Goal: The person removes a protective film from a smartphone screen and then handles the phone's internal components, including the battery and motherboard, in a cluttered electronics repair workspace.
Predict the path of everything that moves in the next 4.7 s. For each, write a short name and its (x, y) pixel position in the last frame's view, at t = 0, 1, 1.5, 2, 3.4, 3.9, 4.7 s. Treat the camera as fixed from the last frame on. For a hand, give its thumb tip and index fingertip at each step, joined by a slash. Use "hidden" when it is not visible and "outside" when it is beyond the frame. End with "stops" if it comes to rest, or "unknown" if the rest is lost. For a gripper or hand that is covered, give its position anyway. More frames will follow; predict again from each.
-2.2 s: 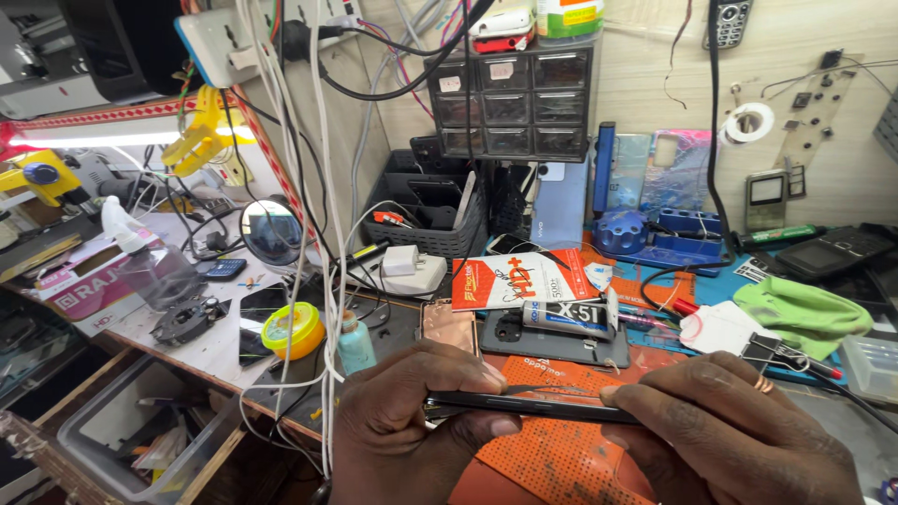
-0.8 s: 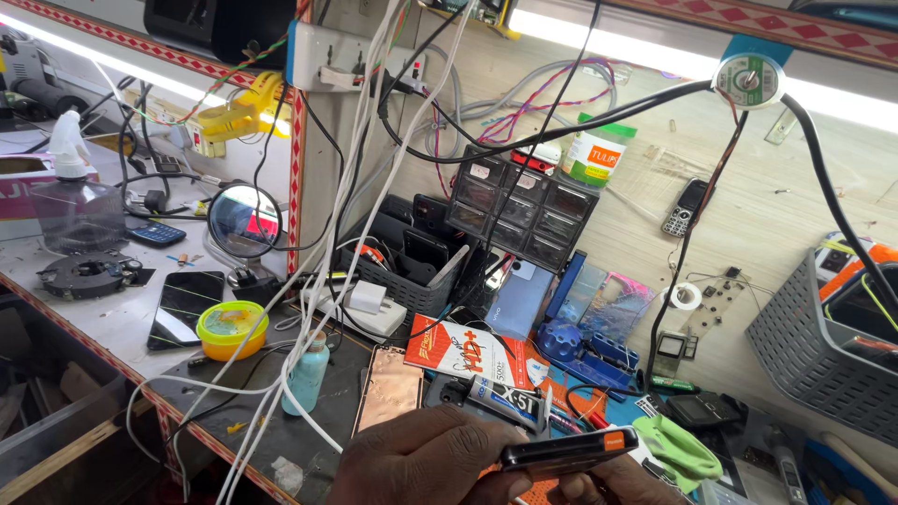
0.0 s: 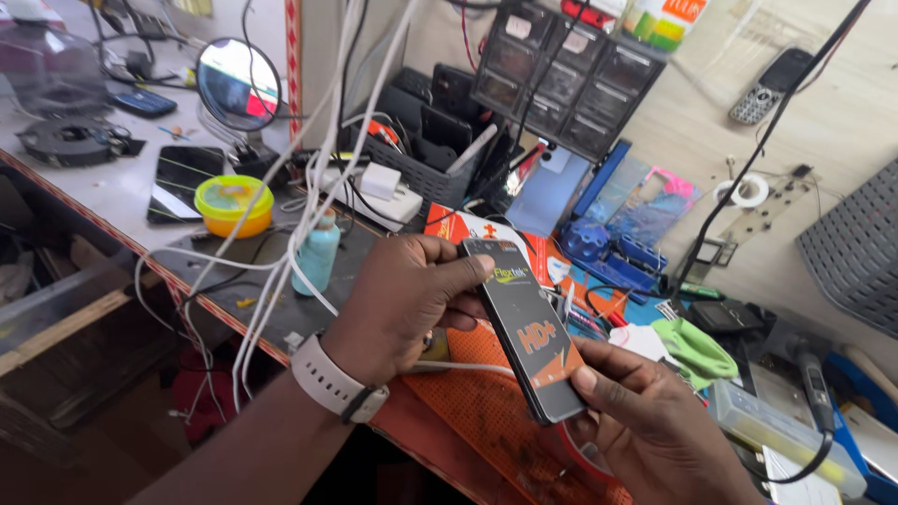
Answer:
black smartphone with open back: (522, 331) (572, 414) (554, 420) (570, 419) (563, 410) (562, 408) (575, 421)
left hand: (484, 260)/(484, 281) (536, 386)/(544, 377) (531, 400)/(531, 394) (532, 414)/(520, 409) (530, 402)/(528, 390) (533, 392)/(533, 387) (529, 424)/(513, 412)
right hand: (588, 375)/(555, 349) (619, 424)/(612, 411) (610, 454)/(597, 386) (610, 438)/(624, 371) (598, 434)/(612, 430) (596, 432)/(615, 425) (629, 470)/(632, 462)

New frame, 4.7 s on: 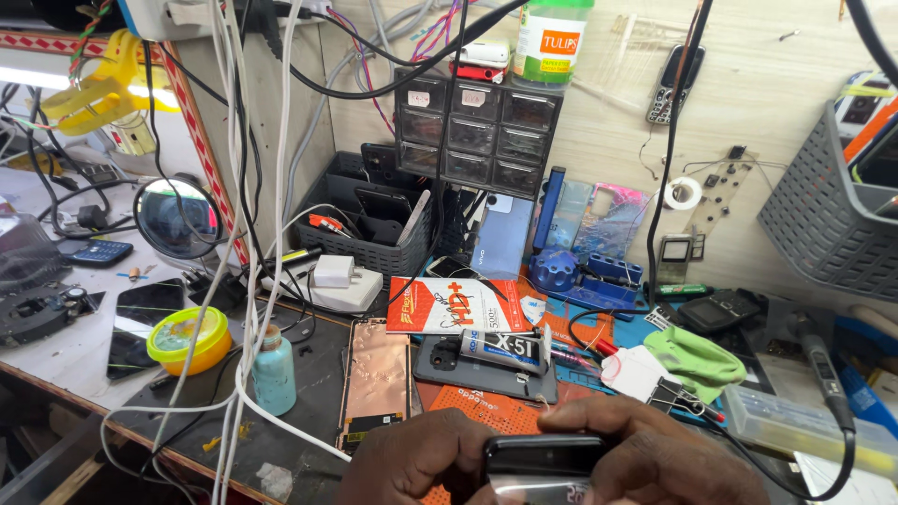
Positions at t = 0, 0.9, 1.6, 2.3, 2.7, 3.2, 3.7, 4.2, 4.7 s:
black smartphone with open back: (544, 474) (568, 482) outside (500, 415) (505, 417) (515, 394) (515, 373) (457, 421) (455, 412)
left hand: (499, 489)/(485, 477) (514, 494)/(503, 470) outside/(501, 500) (520, 443)/(525, 393) (486, 450)/(521, 404) (454, 380)/(478, 355) (500, 396)/(508, 369) (402, 346)/(491, 370) (393, 350)/(476, 346)
right hand: outside (594, 481)/(604, 412) outside/(606, 481) (524, 476)/(525, 428) (537, 457)/(526, 416) (552, 461)/(542, 402) (595, 390)/(527, 379) (553, 433)/(548, 379) (525, 498)/(513, 410)

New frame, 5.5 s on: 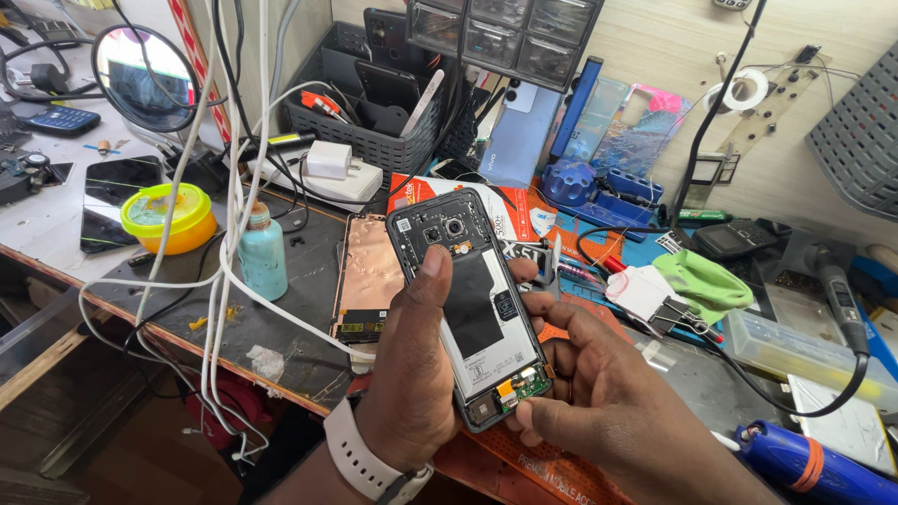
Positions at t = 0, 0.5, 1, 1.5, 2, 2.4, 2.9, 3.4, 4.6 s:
black smartphone with open back: (470, 309) (462, 301) (444, 301) (449, 299) (458, 301) (458, 302) (454, 305) (458, 305) (448, 300)
left hand: (426, 249)/(514, 264) (414, 248)/(505, 264) (384, 239)/(475, 249) (406, 257)/(480, 257) (417, 256)/(491, 260) (412, 252)/(494, 263) (410, 251)/(487, 258) (414, 254)/(479, 258) (400, 249)/(479, 260)
right hand: (521, 415)/(518, 313) (518, 398)/(516, 308) (529, 376)/(550, 369) (522, 374)/(535, 367) (527, 380)/(549, 368) (527, 381)/(552, 370) (527, 379)/(538, 366) (507, 408)/(537, 375) (503, 385)/(523, 386)

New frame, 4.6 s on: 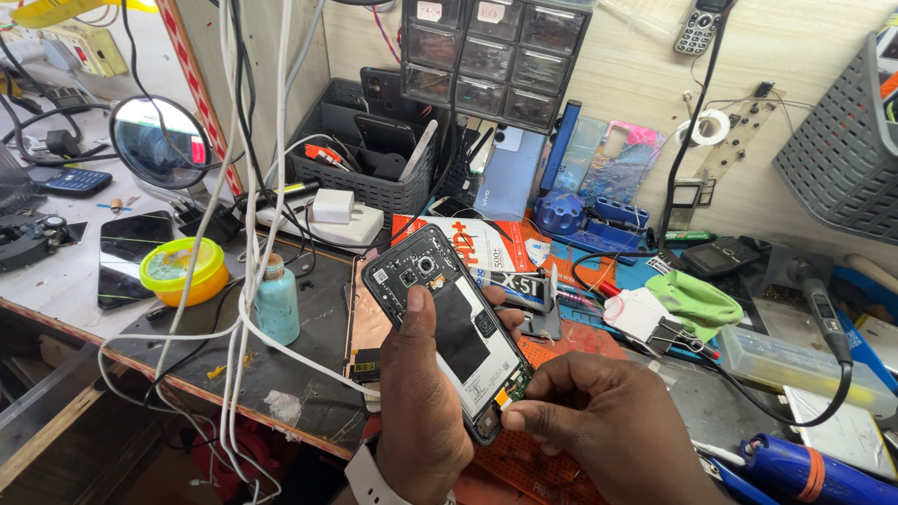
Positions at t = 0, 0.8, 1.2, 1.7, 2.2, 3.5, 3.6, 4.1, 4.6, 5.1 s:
left hand: (406, 289)/(479, 294) (404, 289)/(471, 288) (413, 292)/(477, 291) (450, 320)/(502, 305) (446, 317)/(507, 306) (417, 295)/(484, 289) (416, 293)/(476, 283) (418, 293)/(470, 280) (412, 292)/(465, 276) (408, 290)/(472, 280)
right hand: (508, 412)/(528, 412) (515, 397)/(530, 395) (523, 401)/(527, 383) (521, 403)/(522, 391) (520, 404)/(528, 408) (532, 413)/(530, 388) (530, 414)/(537, 394) (530, 399)/(542, 397) (531, 408)/(530, 393) (535, 412)/(527, 398)

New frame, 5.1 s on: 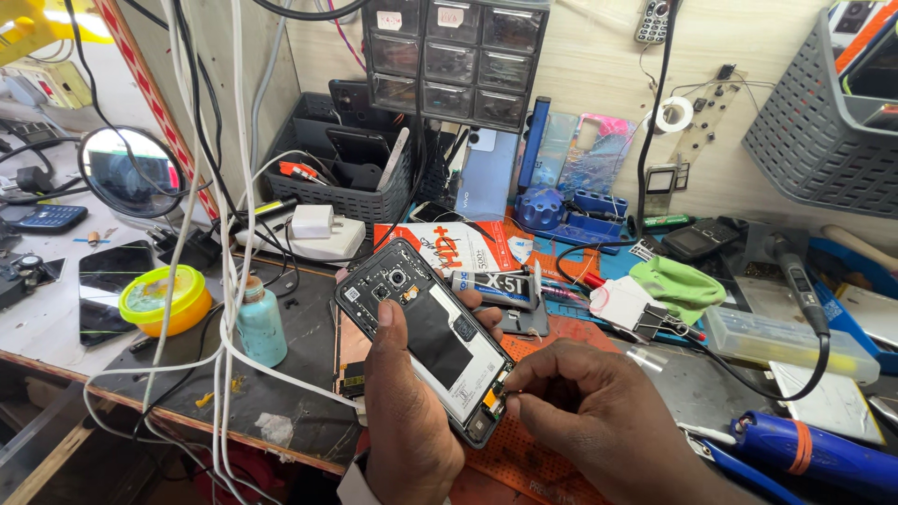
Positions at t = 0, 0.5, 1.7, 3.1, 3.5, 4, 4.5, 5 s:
black smartphone with open back: (428, 341) (430, 344) (466, 354) (457, 362) (459, 360) stops
left hand: (377, 303)/(443, 286) (377, 300)/(446, 291) (421, 299)/(485, 304) (396, 299)/(484, 319) (406, 300)/(481, 313) (409, 296)/(475, 311) (417, 297)/(483, 320) (414, 301)/(472, 309)
right hand: (518, 411)/(510, 398) (511, 406)/(511, 394) (522, 450)/(509, 439) (521, 469)/(535, 450) (520, 457)/(516, 436) (504, 454)/(505, 438) (505, 451)/(509, 434) (514, 447)/(503, 431)

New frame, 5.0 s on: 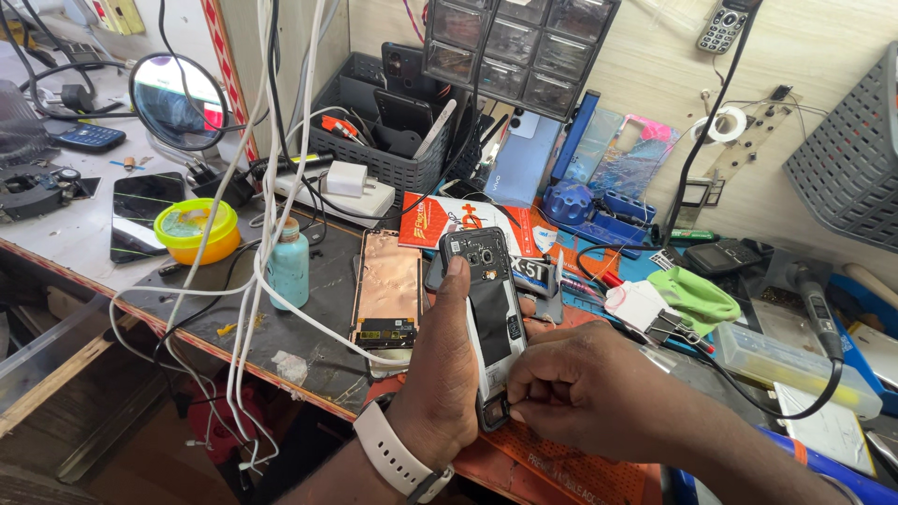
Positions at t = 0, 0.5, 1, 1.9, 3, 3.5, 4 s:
left hand: (453, 264)/(505, 281) (451, 265)/(511, 286) (448, 266)/(499, 278) (447, 263)/(504, 278) (448, 263)/(511, 286) (409, 261)/(499, 269) (394, 258)/(498, 259)
right hand: (528, 419)/(519, 403) (528, 417)/(523, 404) (533, 418)/(525, 406) (533, 421)/(537, 405) (534, 424)/(531, 412) (580, 375)/(596, 336) (543, 378)/(518, 370)

